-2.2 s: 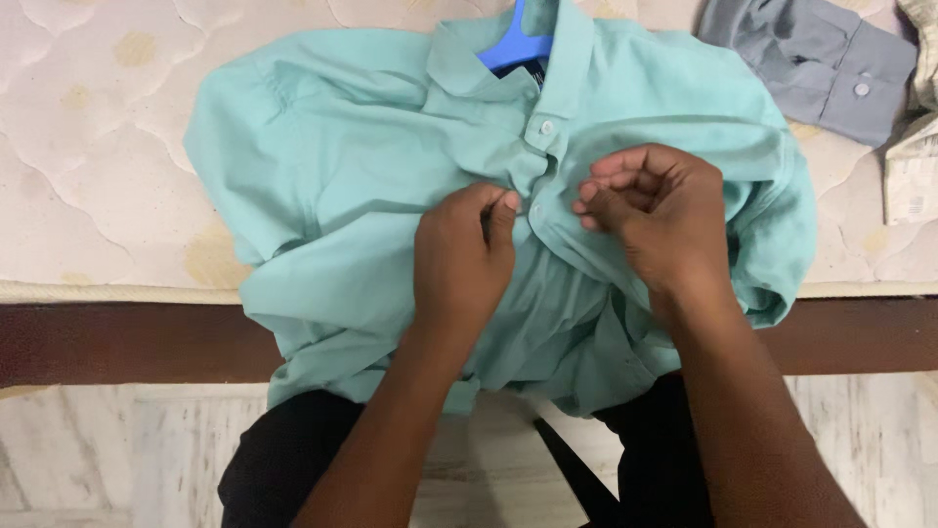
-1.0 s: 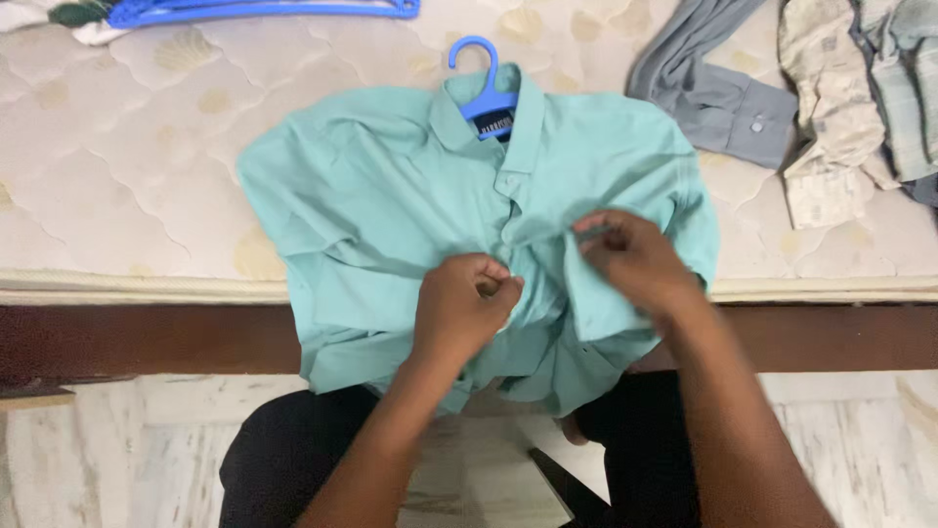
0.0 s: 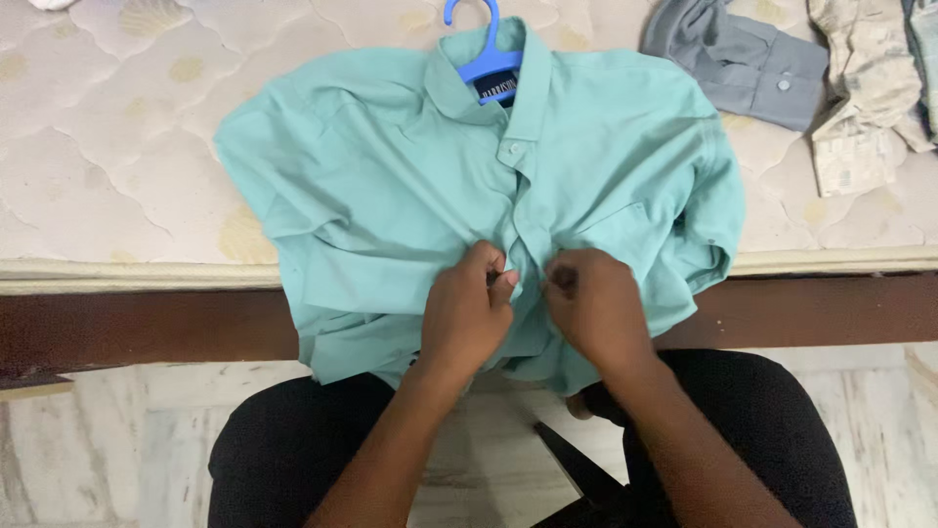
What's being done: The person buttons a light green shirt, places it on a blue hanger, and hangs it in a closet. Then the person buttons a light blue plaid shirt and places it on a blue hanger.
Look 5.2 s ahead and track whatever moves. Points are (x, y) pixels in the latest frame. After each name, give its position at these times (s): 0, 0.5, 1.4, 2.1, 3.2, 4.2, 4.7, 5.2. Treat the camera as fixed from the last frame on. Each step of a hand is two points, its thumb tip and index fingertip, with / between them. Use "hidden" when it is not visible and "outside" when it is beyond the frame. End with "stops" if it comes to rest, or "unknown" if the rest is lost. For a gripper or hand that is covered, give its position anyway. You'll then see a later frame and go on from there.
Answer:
light green shirt: (495, 217) (505, 220) (504, 222) (503, 219) (502, 217) (489, 207) (469, 236) (607, 516)
blue plastic hanger: (490, 57) (490, 57) (490, 57) (490, 57) (490, 57) (470, 35) (488, 14) hidden
left hand: (516, 274)/(500, 277) (541, 290)/(533, 291) (533, 290)/(532, 278) (548, 297)/(525, 274) (533, 287)/(521, 269) (398, 84)/(388, 80) (345, 47)/(314, 34) unknown
right hand: (541, 283)/(553, 277) (553, 290)/(549, 289) (545, 305)/(542, 303) (545, 300)/(539, 297) (542, 289)/(539, 297) (551, 70)/(542, 37) (567, 78)/outside unknown

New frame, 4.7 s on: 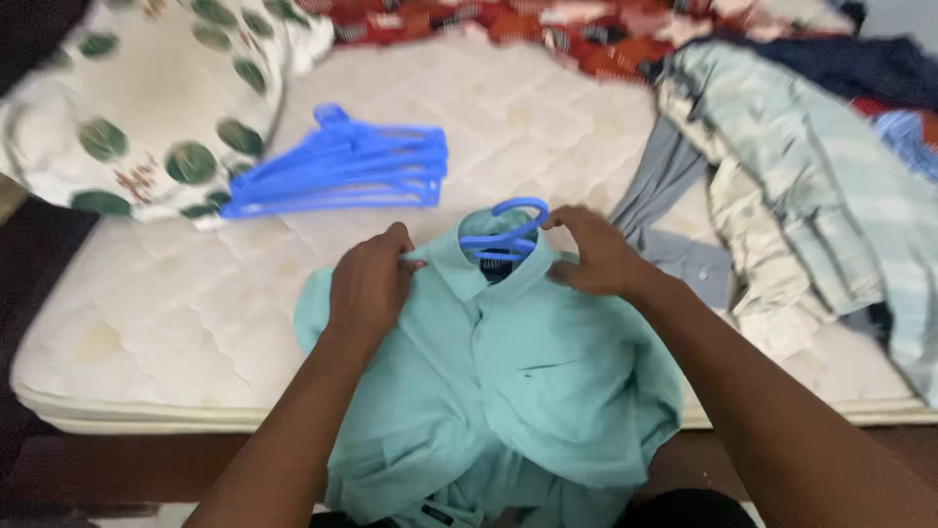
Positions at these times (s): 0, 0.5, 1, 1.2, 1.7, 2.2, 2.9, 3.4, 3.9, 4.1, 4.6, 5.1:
light green shirt: (491, 374) (537, 468) hidden hidden (483, 388) (498, 319) (505, 332) (509, 350) stops
blue plastic hanger: (501, 239) outside hidden hidden (441, 33) (471, 142) (485, 194) hidden hidden hidden hidden hidden
left hand: (419, 258)/(403, 252) (213, 292)/(214, 208) unknown
right hand: (553, 270)/(548, 228) (937, 63)/outside unknown

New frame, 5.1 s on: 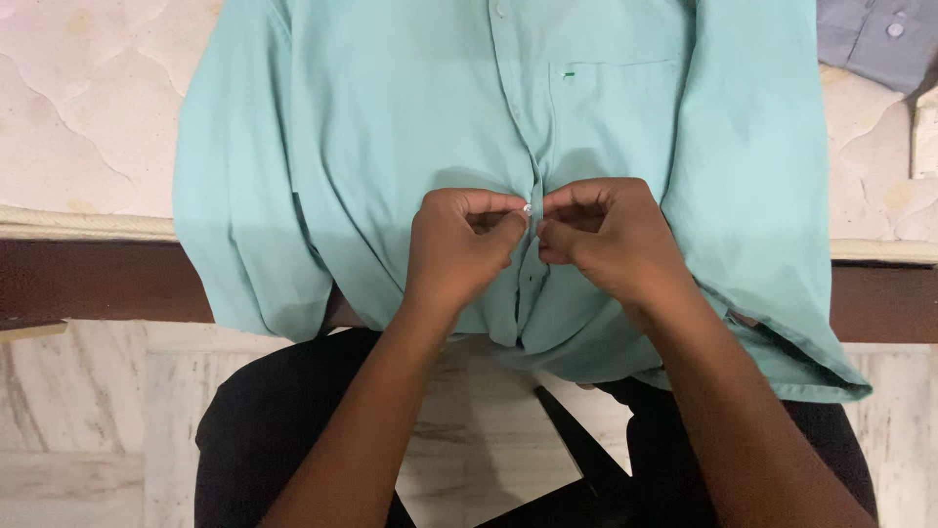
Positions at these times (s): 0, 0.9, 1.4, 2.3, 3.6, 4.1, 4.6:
light green shirt: (513, 158) (513, 164) (516, 164) (534, 189) (537, 199) stops
left hand: (524, 214)/(526, 210) (522, 208)/(522, 211) (517, 212)/(510, 218) (516, 251)/(524, 256) (551, 304)/(542, 306) stops
right hand: (540, 228)/(532, 218) (531, 215)/(533, 223) (536, 216)/(537, 226) (545, 303)/(560, 297) (568, 312)/(569, 301) (563, 321)/(568, 316) (573, 326)/(559, 312)

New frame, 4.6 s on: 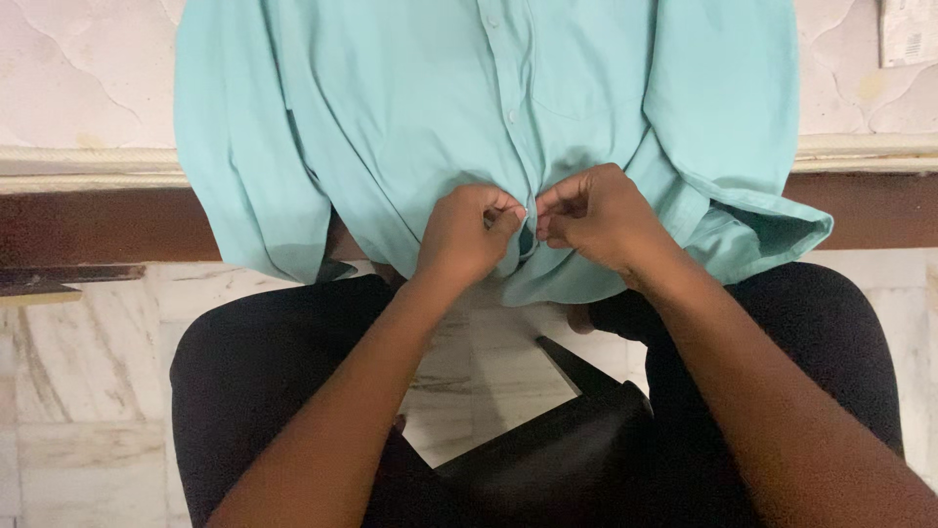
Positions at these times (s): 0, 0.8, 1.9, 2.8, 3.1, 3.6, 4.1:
light green shirt: (501, 110) (503, 109) (492, 92) (501, 61) (502, 66) (497, 69) (491, 96)
left hand: (523, 211)/(516, 215) (518, 206)/(512, 221) (503, 121)/(507, 133) (495, 209)/(478, 207) (538, 256)/(496, 246) (515, 229)/(513, 230) (522, 301)/(504, 234)
right hand: (543, 229)/(530, 218) (533, 225)/(532, 216) (547, 175)/(543, 170) (509, 227)/(555, 225) (547, 227)/(552, 216) (566, 220)/(566, 235) (556, 220)/(560, 256)

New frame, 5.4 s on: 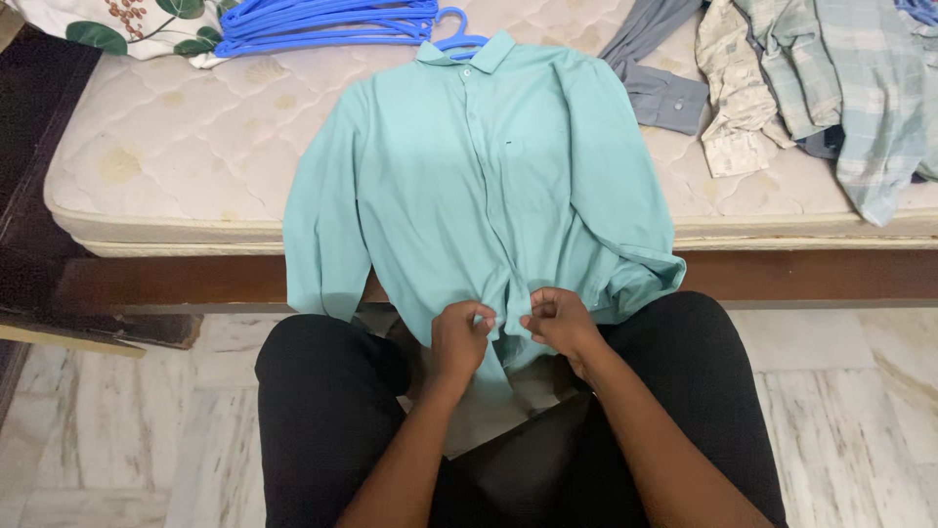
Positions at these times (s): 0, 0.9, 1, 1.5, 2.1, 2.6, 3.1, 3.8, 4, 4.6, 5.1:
left hand: (494, 320)/(488, 318) (492, 321)/(493, 320) (492, 320)/(493, 318) (502, 325)/(498, 318) (503, 325)/(499, 324) (512, 324)/(502, 330) (504, 321)/(501, 328) (514, 319)/(502, 326) (513, 327)/(505, 326) (481, 291)/(491, 298) (478, 286)/(481, 292)
right hand: (523, 322)/(528, 310) (529, 323)/(539, 304) (524, 323)/(537, 307) (512, 328)/(517, 316) (517, 329)/(512, 316) (509, 326)/(516, 316) (512, 327)/(519, 314) (522, 322)/(522, 308) (523, 319)/(521, 307) (514, 334)/(514, 325) (510, 329)/(517, 327)

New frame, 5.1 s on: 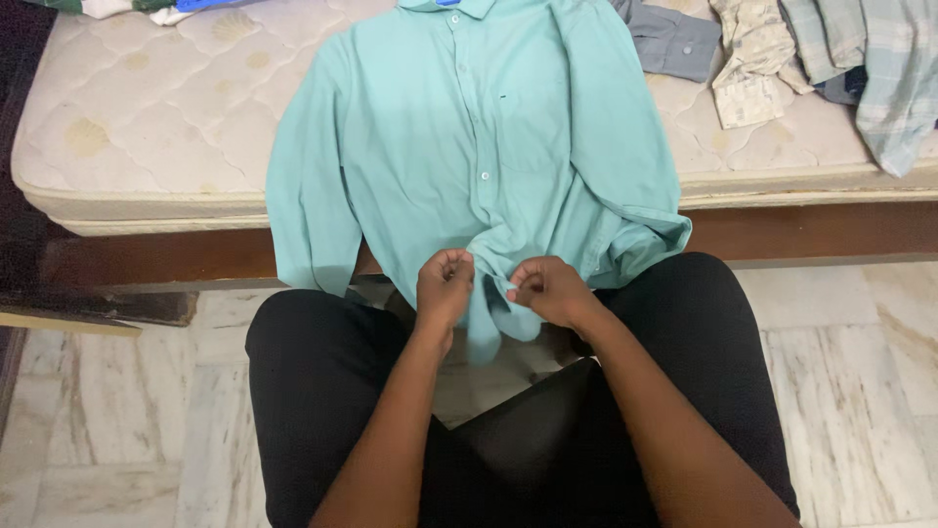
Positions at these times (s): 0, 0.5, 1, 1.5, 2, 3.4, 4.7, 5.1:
light green shirt: (476, 158) (466, 162) (466, 162) (451, 132) outside outside hidden hidden
blue plastic hanger: (447, 3) (447, 3) (447, 3) outside outside outside hidden hidden
left hand: (472, 255)/(477, 261) (462, 264)/(451, 242) (364, 5)/outside outside outside unknown
right hand: (508, 298)/(516, 295) (497, 278)/(504, 257) (500, 46)/(498, 27) outside outside unknown

